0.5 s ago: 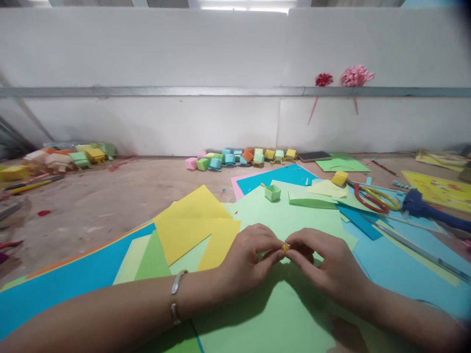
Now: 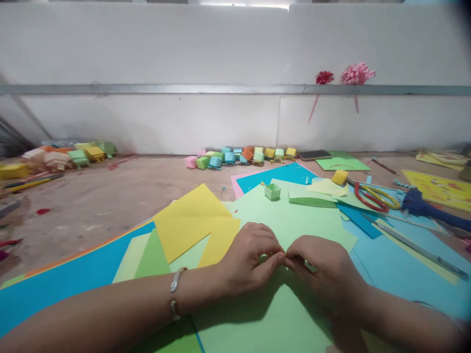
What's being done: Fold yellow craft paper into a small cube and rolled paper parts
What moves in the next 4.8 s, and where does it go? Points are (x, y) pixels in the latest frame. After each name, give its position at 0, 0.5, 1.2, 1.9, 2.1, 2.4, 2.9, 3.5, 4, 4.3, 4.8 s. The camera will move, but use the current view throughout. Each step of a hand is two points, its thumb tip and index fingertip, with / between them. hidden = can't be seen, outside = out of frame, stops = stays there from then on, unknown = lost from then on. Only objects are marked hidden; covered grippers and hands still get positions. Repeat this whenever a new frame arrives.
small folded yellow paper piece: (283, 247) (282, 248) (284, 237) (288, 249) (287, 251) (283, 250) (287, 260) (281, 243) (293, 188) stops
yellow paper strip: (220, 240) (220, 240) (220, 240) (220, 240) (220, 240) (220, 240) (220, 240) (220, 240) (217, 259) (218, 257) (275, 219)
left hand: (284, 255)/(286, 266) (291, 251)/(277, 251) (280, 239)/(279, 247) (285, 255)/(280, 270) (284, 255)/(283, 271) (280, 253)/(281, 266) (282, 259)/(282, 267) (256, 236)/(267, 227) (237, 235)/(246, 220) (233, 243)/(245, 222) (257, 203)/(257, 200)
right hand: (286, 253)/(293, 268) (288, 250)/(285, 252) (292, 243)/(288, 247) (298, 243)/(298, 253) (295, 245)/(295, 259) (296, 257)/(290, 264) (293, 256)/(296, 271) (289, 240)/(293, 254) (308, 208)/(299, 207) (308, 211)/(299, 213) (306, 201)/(290, 211)

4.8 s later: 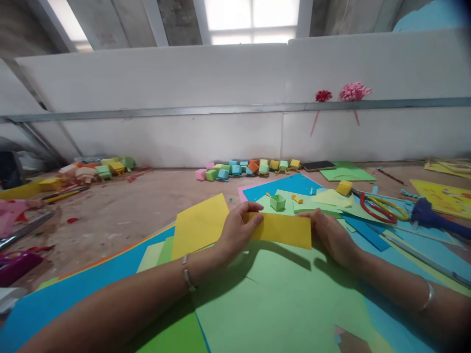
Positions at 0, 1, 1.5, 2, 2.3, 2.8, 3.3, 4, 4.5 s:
yellow paper strip: (280, 229) (286, 250) (285, 253) (289, 254) (288, 255) (288, 254) (288, 253) (288, 252) (286, 247)
left hand: (263, 213)/(262, 211) (263, 237)/(267, 242) (264, 243)/(265, 252) (269, 247)/(270, 257) (271, 250)/(271, 258) (272, 252)/(273, 260) (275, 256)/(272, 262) (269, 251)/(273, 261) (264, 241)/(270, 244)
right hand: (309, 212)/(295, 222) (296, 243)/(297, 242) (304, 244)/(303, 252) (306, 249)/(304, 255) (307, 252)/(313, 265) unknown

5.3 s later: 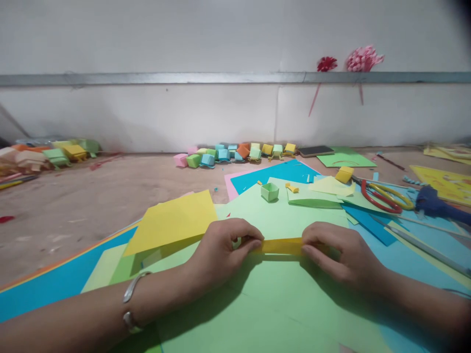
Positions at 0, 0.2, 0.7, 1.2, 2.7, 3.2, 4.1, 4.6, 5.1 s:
left hand: (256, 240)/(261, 246) (254, 238)/(260, 246) (252, 242)/(256, 251) (253, 241)/(257, 249) (269, 262)/(253, 269) (266, 261)/(252, 273) (260, 247)/(267, 232) (258, 247)/(256, 257) (263, 251)/(253, 264)
right hand: (307, 243)/(306, 252) (307, 241)/(300, 240) (306, 242)/(307, 255) (305, 242)/(306, 253) (311, 275)/(312, 284) (346, 282)/(347, 296) (313, 274)/(308, 277) (315, 256)/(300, 248) (310, 255)/(311, 270)

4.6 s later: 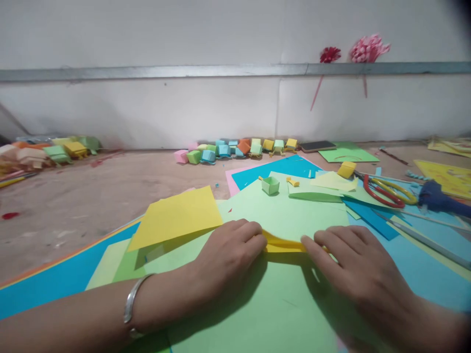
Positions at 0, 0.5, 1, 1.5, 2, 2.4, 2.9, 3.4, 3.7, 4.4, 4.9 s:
left hand: (260, 241)/(258, 252) (265, 246)/(255, 258) (266, 242)/(257, 258) (263, 240)/(252, 253) (263, 238)/(251, 251) (263, 240)/(250, 252) (263, 241)/(250, 252) (263, 242)/(249, 252) (263, 240)/(250, 251) (270, 247)/(250, 251) (244, 245)/(219, 252)
right hand: (317, 250)/(302, 243) (312, 249)/(312, 264) (305, 240)/(313, 252) (305, 239)/(314, 250) (306, 240)/(313, 249) (310, 236)/(308, 245) (316, 270)/(304, 264) (313, 264)/(295, 253) (302, 273)/(294, 273) (299, 259)/(293, 264) (301, 260)/(297, 269)

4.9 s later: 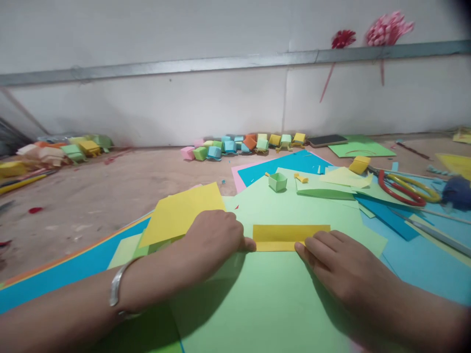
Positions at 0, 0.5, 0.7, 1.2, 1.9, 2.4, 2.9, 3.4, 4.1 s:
left hand: (251, 242)/(226, 249) (263, 237)/(269, 224) (265, 236)/(267, 239) (264, 233)/(267, 243) (270, 235)/(271, 247) (267, 244)/(268, 251) (286, 241)/(280, 245) (285, 242)/(281, 247) (267, 237)/(261, 251)
right hand: (311, 260)/(306, 268) (310, 252)/(302, 254) (313, 232)/(302, 221) (313, 226)/(311, 240) (313, 238)/(310, 246) (312, 242)/(310, 250) (315, 242)/(312, 254) (329, 251)/(326, 261) (311, 256)/(303, 256)

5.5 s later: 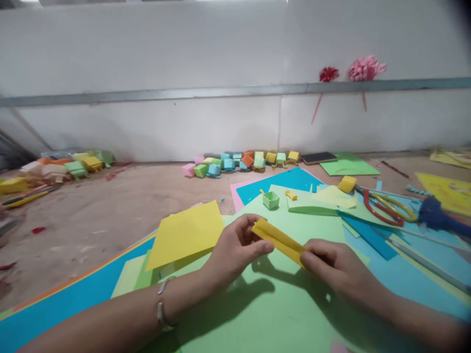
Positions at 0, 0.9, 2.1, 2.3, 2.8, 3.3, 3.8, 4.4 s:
yellow paper strip: (282, 242) (250, 295) (274, 273) (276, 273) (277, 256) (278, 270) (276, 245) (280, 271)
left hand: (276, 246)/(271, 234) (269, 298)/(287, 293) (283, 281)/(274, 298) (263, 285)/(261, 297) (254, 257)/(263, 264) (269, 264)/(263, 278) (256, 244)/(253, 250) (271, 274)/(266, 278)
right hand: (299, 253)/(307, 273) (282, 249)/(285, 269) (291, 259)/(285, 260) (293, 262)/(280, 264) (296, 247)/(290, 256) (288, 256)/(295, 278) (298, 243)/(302, 258) (294, 266)/(295, 284)

